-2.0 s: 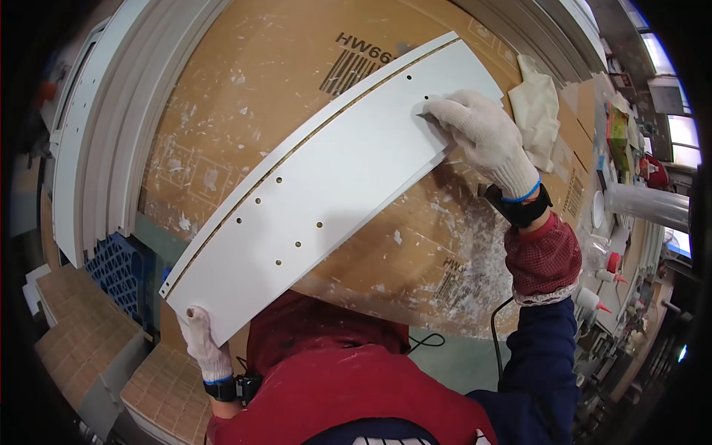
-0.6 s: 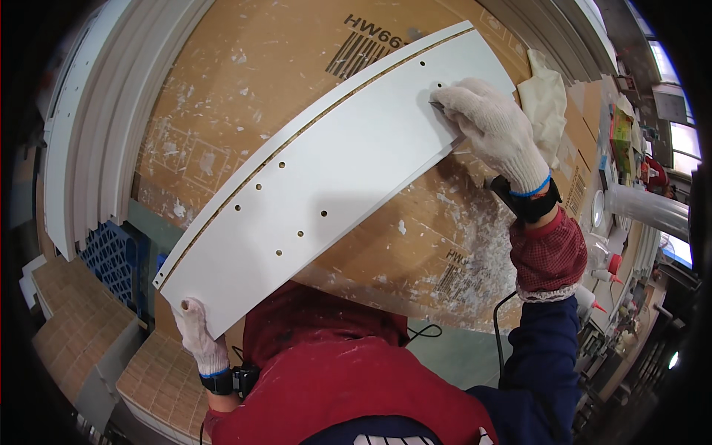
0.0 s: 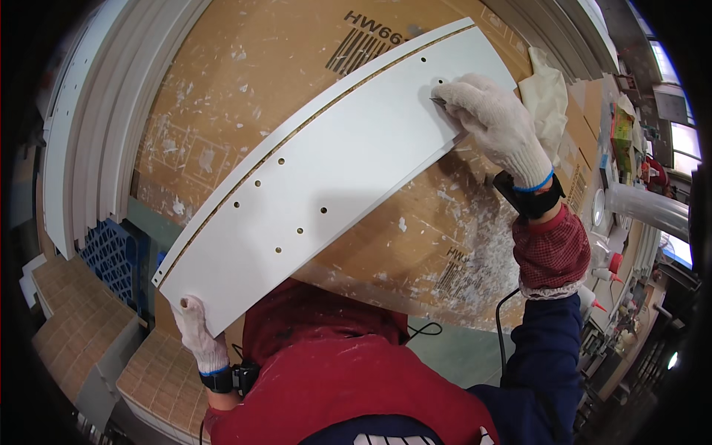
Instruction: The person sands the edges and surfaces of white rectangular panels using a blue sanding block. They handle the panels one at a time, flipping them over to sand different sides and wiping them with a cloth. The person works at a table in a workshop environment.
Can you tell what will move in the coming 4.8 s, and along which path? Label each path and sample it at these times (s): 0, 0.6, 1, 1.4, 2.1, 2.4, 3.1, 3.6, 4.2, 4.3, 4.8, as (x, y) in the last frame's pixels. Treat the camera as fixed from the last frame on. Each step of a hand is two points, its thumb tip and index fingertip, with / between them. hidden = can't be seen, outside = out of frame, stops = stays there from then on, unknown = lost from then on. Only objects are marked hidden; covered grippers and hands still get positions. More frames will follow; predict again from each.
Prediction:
white panel with groove and drilled holes: (328, 164) (329, 162) (328, 163) (328, 162) (329, 163) (329, 163) (329, 162) (328, 163) (314, 184) (313, 188) (319, 182)
flat metal scraper blade: (439, 101) (439, 101) (438, 101) (439, 99) (438, 103) (437, 101) (439, 100) (437, 103) (458, 110) (456, 113) (400, 89)
left hand: (189, 299)/(181, 286) (192, 304)/(181, 290) (187, 296)/(183, 287) (188, 297)/(184, 285) (189, 298)/(184, 286) (191, 297)/(184, 286) (193, 299)/(184, 286) (190, 299)/(182, 286) (200, 289)/(185, 269) (200, 291)/(184, 266) (209, 290)/(189, 256)
right hand: (461, 109)/(442, 93) (461, 109)/(441, 92) (462, 108)/(442, 92) (461, 108)/(441, 91) (462, 108)/(442, 92) (459, 107)/(442, 97) (461, 107)/(441, 90) (462, 108)/(443, 92) (469, 115)/(454, 98) (469, 117)/(456, 99) (413, 81)/(404, 61)

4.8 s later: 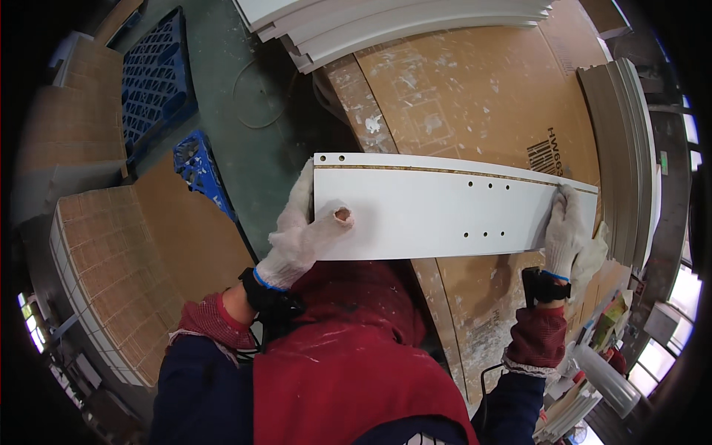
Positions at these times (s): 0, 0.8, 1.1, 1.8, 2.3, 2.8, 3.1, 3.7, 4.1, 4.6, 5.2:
white panel with groove and drilled holes: (478, 209) (486, 211) (481, 200) (474, 202) (503, 210) (517, 212) (525, 213) (478, 220) (479, 210) stops
blue sanding block: hidden (542, 287) (542, 287) (546, 275) (427, 179) (419, 170) (427, 170) (509, 201) (566, 265) (571, 222) (569, 225)
flat metal scraper blade: (556, 200) (494, 262) (495, 304) stops
left hand: (346, 213)/(316, 164) (298, 214)/(287, 157) (298, 182)/(290, 144) (315, 190)/(303, 152) (331, 205)/(312, 164) (333, 210)/(313, 166) (335, 212)/(315, 166) (324, 207)/(308, 163) (314, 206)/(296, 160) (315, 200)/(292, 165) (315, 203)/(285, 162)
right hand: (559, 199)/(562, 185) (488, 271)/(489, 257) (515, 301)/(520, 292) (538, 277)/(551, 265) (413, 187)/(428, 150) (413, 178)/(425, 148) (418, 176)/(432, 144) (491, 202)/(509, 182) (559, 259)/(566, 249) (563, 224)/(574, 208) (563, 224)/(574, 209)

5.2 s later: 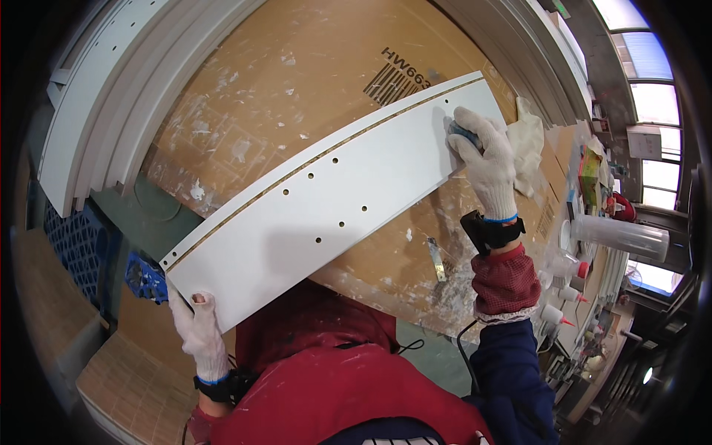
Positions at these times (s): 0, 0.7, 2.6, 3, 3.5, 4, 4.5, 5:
white panel with groove and drilled holes: (345, 189) (336, 184) (365, 175) (366, 172) (367, 174) (362, 172) (328, 186) (330, 193)
blue sanding block: (463, 135) (501, 208) (495, 94) (467, 74) (541, 103) (490, 70) (532, 145) (508, 129)
left hand: (202, 285)/(171, 262) (195, 286)/(156, 262) (317, 261)/(332, 168) (316, 260)/(337, 166) (319, 258)/(341, 167) (323, 258)/(336, 168) (209, 322)/(159, 261) (216, 321)/(166, 284)
right hand: (457, 137)/(461, 113) (500, 204)/(504, 196) (483, 100)/(473, 84) (458, 88)/(443, 73) (529, 91)/(521, 90) (480, 84)/(476, 71) (527, 144)/(523, 138) (509, 134)/(507, 123)

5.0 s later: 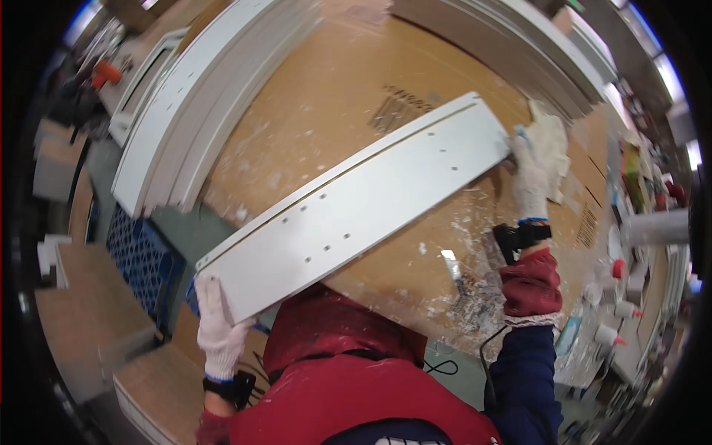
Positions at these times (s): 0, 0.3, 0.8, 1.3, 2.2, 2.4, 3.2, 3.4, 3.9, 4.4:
white panel with groove and drilled holes: (345, 209) (348, 233) (329, 242) (326, 212) (345, 212) (344, 211) (327, 235) (315, 239) (290, 253) (288, 258)
blue sanding block: (520, 136) (536, 152) (555, 122) (441, 162) (529, 170) (518, 202) (523, 207) stops
flat metal scraper blade: (454, 270) (454, 270) (454, 270) (454, 270) (454, 270) (454, 270) (455, 242) (444, 131) (258, 274) (326, 172)
left hand: (251, 318)/(212, 276) (256, 323)/(208, 284) (200, 343)/(179, 315) (192, 289)/(199, 293) (221, 302)/(231, 295) (229, 306)/(238, 298) (221, 307)/(247, 297) (202, 316)/(250, 304) (190, 323)/(252, 306) (206, 318)/(258, 299)
right hand: (523, 141)/(522, 131) (537, 158)/(532, 151) (557, 129)/(547, 121) (433, 178)/(425, 162) (517, 174)/(533, 159) (499, 216)/(521, 196) (452, 255)/(452, 245) (450, 144)/(450, 129) (274, 283)/(264, 273) (326, 177)/(333, 163)

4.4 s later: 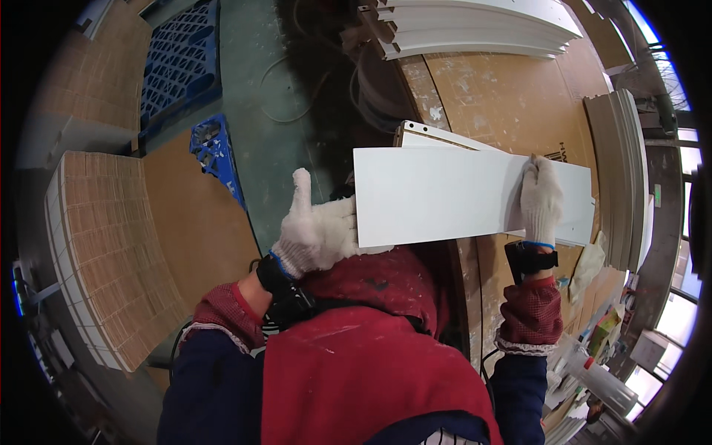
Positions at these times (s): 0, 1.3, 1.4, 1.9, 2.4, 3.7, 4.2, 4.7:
white panel with groove and drilled holes: (484, 194) (487, 194) (483, 189) (467, 199) (470, 197) (493, 180) (482, 194) (479, 192)
flat metal scraper blade: (533, 162) (565, 197) (568, 195) (532, 173) (598, 185) hidden (583, 201) (508, 204)
left hand: (296, 167)/(389, 197) (353, 214)/(360, 188) (349, 214)/(357, 186) (337, 223)/(331, 197) (331, 220)/(317, 190) (341, 212)/(347, 189) (312, 158)/(368, 178) (297, 157)/(369, 180)
right hand: (527, 164)/(529, 158) (557, 200)/(556, 194) (565, 203)/(565, 200) (533, 194)/(532, 188) (597, 187)/(596, 188) (487, 171)/(488, 161) (582, 207)/(583, 205) (367, 247)/(368, 241)

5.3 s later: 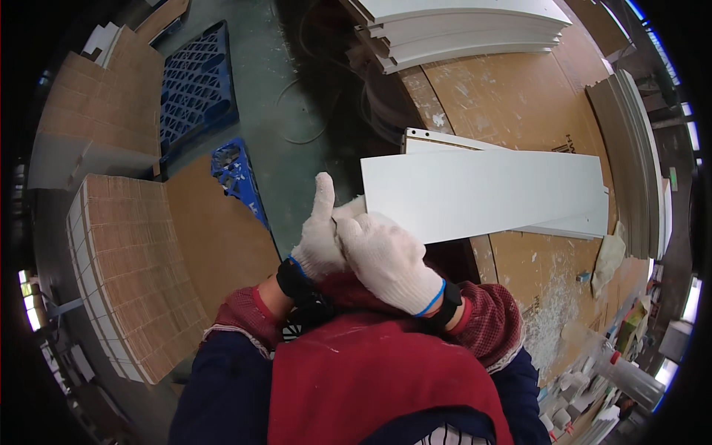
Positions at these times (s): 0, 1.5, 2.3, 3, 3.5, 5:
white panel with groove and drilled holes: (495, 191) (479, 187) hidden hidden (471, 208) (474, 209)
blue sanding block: (583, 277) (580, 274) (606, 221) (611, 207) (609, 161) (611, 160)
flat metal scraper blade: (337, 226) (537, 283) stops
left hand: (318, 173)/(396, 189) (339, 199)/(339, 188) unknown
right hand: (360, 245)/(351, 231) (573, 266)/(575, 279) (606, 226)/(607, 221) (606, 208)/(613, 204) (611, 163)/(610, 157) (612, 163)/(610, 150)

